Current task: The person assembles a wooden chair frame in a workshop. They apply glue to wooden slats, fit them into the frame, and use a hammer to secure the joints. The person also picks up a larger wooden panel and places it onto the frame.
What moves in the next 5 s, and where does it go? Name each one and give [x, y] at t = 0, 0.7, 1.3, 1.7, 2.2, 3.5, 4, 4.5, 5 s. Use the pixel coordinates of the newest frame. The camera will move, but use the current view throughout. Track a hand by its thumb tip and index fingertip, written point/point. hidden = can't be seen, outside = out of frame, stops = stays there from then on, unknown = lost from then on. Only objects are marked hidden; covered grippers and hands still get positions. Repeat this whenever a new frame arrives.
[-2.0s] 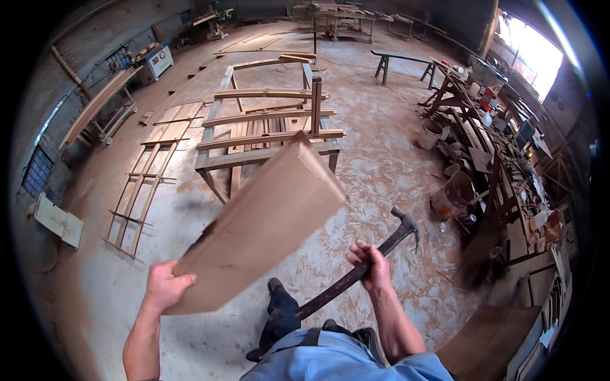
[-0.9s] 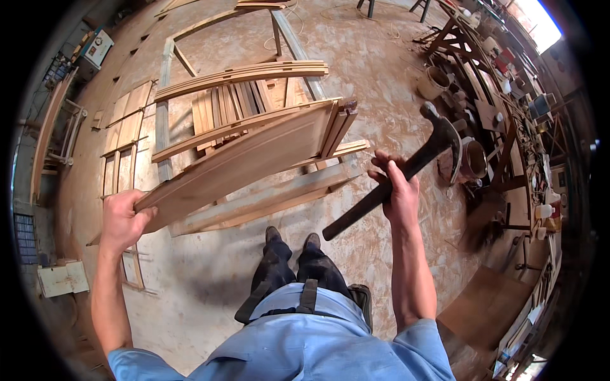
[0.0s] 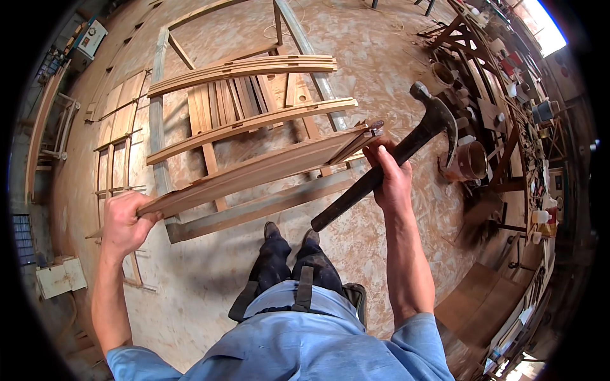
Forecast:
large wooden panel: [250, 173] [225, 179] [225, 180] [230, 181] [251, 176] [249, 182] [266, 197] [263, 201] [249, 201]
claw hammer: [393, 162] [386, 169] [388, 168] [383, 168] [416, 166] [405, 210] [415, 196] [411, 192] [411, 180]
left hand: [154, 214]/[151, 209] [158, 200]/[153, 194] [169, 200]/[163, 193] [174, 197]/[168, 192] [178, 200]/[164, 192] [179, 202]/[171, 198] [176, 211]/[169, 204] [173, 217]/[170, 208] [167, 223]/[171, 208]
right hand: [382, 147]/[375, 141] [385, 146]/[378, 142] [388, 145]/[380, 142] [385, 146]/[377, 141] [400, 158]/[398, 150] [410, 181]/[401, 192] [414, 168]/[408, 181] [411, 170]/[408, 185] [414, 172]/[410, 188]

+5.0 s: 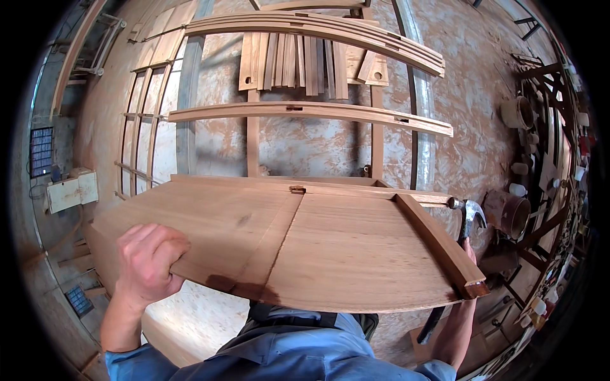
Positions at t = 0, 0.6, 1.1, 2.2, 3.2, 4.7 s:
large wooden panel: [286, 246] [276, 226] [287, 212] [278, 224] stops
claw hammer: [462, 243] [426, 300] [407, 314] [426, 310] hidden [515, 58]
left hand: [174, 258]/[179, 249] [178, 242]/[172, 227] [175, 241]/[164, 206] [362, 302]/[366, 283] [494, 111]/[483, 96] outside
right hand: [469, 238]/[457, 251] [439, 276]/[429, 286] [410, 296]/[407, 300] [421, 306]/[421, 309] [521, 236]/[518, 246] [518, 72]/[522, 76]

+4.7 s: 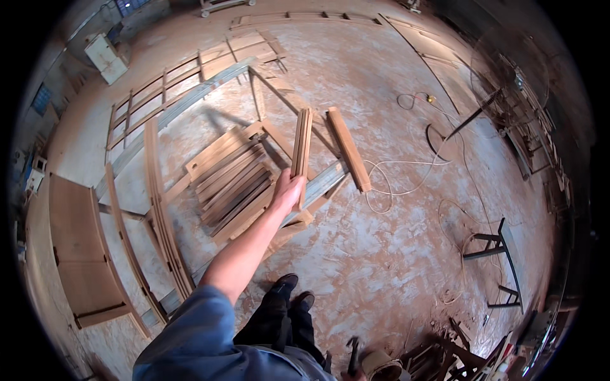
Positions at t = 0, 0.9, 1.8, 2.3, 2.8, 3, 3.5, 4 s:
claw hammer: [354, 360] [326, 159] [329, 153] [323, 162] [323, 162] [323, 162] hidden hidden
short grooved wooden slat: [301, 155] [207, 304] [197, 286] [202, 299] [322, 334] [345, 364] outside outside
left hand: [300, 177]/[296, 175] [226, 333]/[216, 320] [215, 329]/[205, 314] [222, 339]/[214, 321] [284, 346]/[288, 327] [303, 365]/[315, 350] outside outside
right hand: [344, 368]/[349, 372] [337, 170]/[349, 175] [335, 169]/[352, 169] [369, 225]/[377, 214] outside outside outside outside

